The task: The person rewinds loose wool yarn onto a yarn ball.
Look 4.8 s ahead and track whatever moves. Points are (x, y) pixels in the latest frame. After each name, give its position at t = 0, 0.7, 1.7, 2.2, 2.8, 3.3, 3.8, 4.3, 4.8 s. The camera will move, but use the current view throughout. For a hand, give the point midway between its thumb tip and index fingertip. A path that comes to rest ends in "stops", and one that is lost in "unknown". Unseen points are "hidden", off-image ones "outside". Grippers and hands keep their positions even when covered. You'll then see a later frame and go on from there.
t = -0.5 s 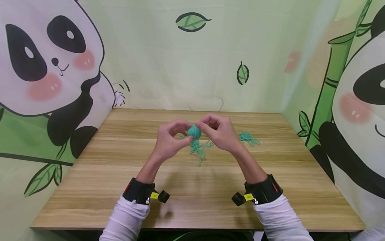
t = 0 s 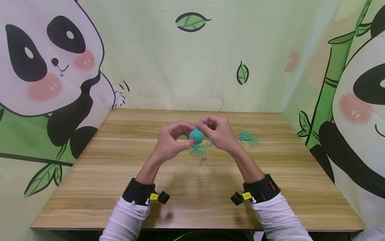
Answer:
teal yarn ball: (197, 136) (195, 132) (187, 124) (188, 125) (194, 134) (197, 135) (195, 134) (189, 126) (187, 124)
left hand: (192, 134) (191, 131) (183, 123) (185, 125) (190, 132) (192, 134) (190, 132) (185, 125) (184, 124)
right hand: (195, 126) (193, 130) (187, 137) (191, 130) (194, 127) (197, 125) (194, 128) (188, 137) (187, 140)

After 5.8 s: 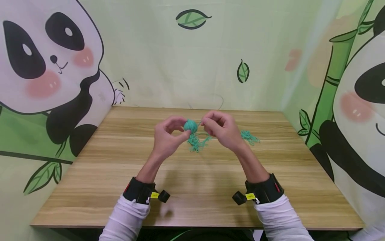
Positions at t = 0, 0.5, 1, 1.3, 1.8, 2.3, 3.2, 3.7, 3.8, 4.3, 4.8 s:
teal yarn ball: (191, 127) (195, 133) (196, 136) (196, 134) (193, 132) (191, 129) (185, 121) (189, 125) (189, 126) (192, 128) (195, 129)
left hand: (187, 126) (190, 131) (192, 134) (191, 133) (189, 130) (187, 128) (181, 121) (186, 124) (186, 124) (189, 127) (192, 129)
right hand: (200, 123) (202, 120) (199, 122) (196, 124) (193, 129) (193, 131) (190, 140) (193, 133) (193, 132) (196, 128) (198, 126)

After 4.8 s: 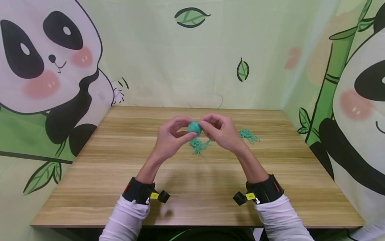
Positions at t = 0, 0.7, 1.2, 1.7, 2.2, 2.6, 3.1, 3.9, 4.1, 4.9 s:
teal yarn ball: (194, 129) (195, 126) (191, 121) (190, 121) (177, 112) (184, 117) (197, 129) (198, 130) (196, 129) (188, 121)
left hand: (192, 128) (193, 126) (189, 122) (188, 121) (177, 113) (183, 117) (194, 128) (195, 130) (193, 129) (186, 121)
right hand: (198, 125) (200, 122) (201, 121) (202, 121) (196, 131) (196, 131) (199, 121) (197, 125) (196, 127) (190, 140)

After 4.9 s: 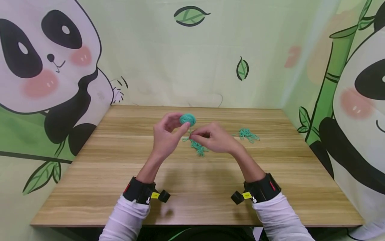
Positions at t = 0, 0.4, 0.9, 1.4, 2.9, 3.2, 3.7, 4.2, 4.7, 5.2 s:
teal yarn ball: (188, 120) (188, 122) (193, 126) (199, 134) (187, 119) (187, 121) (192, 125) (195, 130) (199, 136) (199, 134)
left hand: (185, 121) (187, 121) (191, 126) (194, 133) (184, 120) (186, 121) (190, 125) (193, 129) (194, 135) (194, 134)
right hand: (189, 139) (191, 134) (198, 124) (199, 122) (191, 140) (190, 141) (194, 129) (196, 126) stops

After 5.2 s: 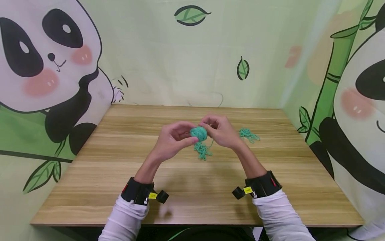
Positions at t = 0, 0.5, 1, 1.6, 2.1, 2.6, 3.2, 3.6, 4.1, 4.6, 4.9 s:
teal yarn ball: (199, 134) (195, 129) (191, 123) (190, 123) (192, 127) (198, 134) (199, 135) (196, 131) (192, 123) stops
left hand: (194, 133) (191, 129) (187, 124) (187, 123) (190, 127) (195, 134) (193, 135) (191, 131) (188, 124) stops
right hand: (197, 126) (196, 130) (193, 136) (192, 134) (196, 128) (198, 126) (198, 126) (198, 127) (194, 133) stops

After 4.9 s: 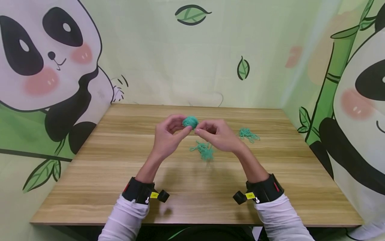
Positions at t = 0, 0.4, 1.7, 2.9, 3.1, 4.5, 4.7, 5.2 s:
teal yarn ball: (190, 123) (192, 125) (200, 135) (191, 123) (190, 123) (184, 119) (186, 119) (193, 129)
loose teal yarn tangle: (205, 151) (209, 153) (212, 153) (210, 155) (209, 157) (211, 161) (212, 161) (212, 158)
left hand: (187, 123) (189, 126) (194, 134) (187, 123) (187, 123) (182, 119) (183, 120) (191, 129)
right hand: (194, 132) (195, 129) (199, 125) (192, 135) (191, 137) (193, 147) (194, 148) (196, 129)

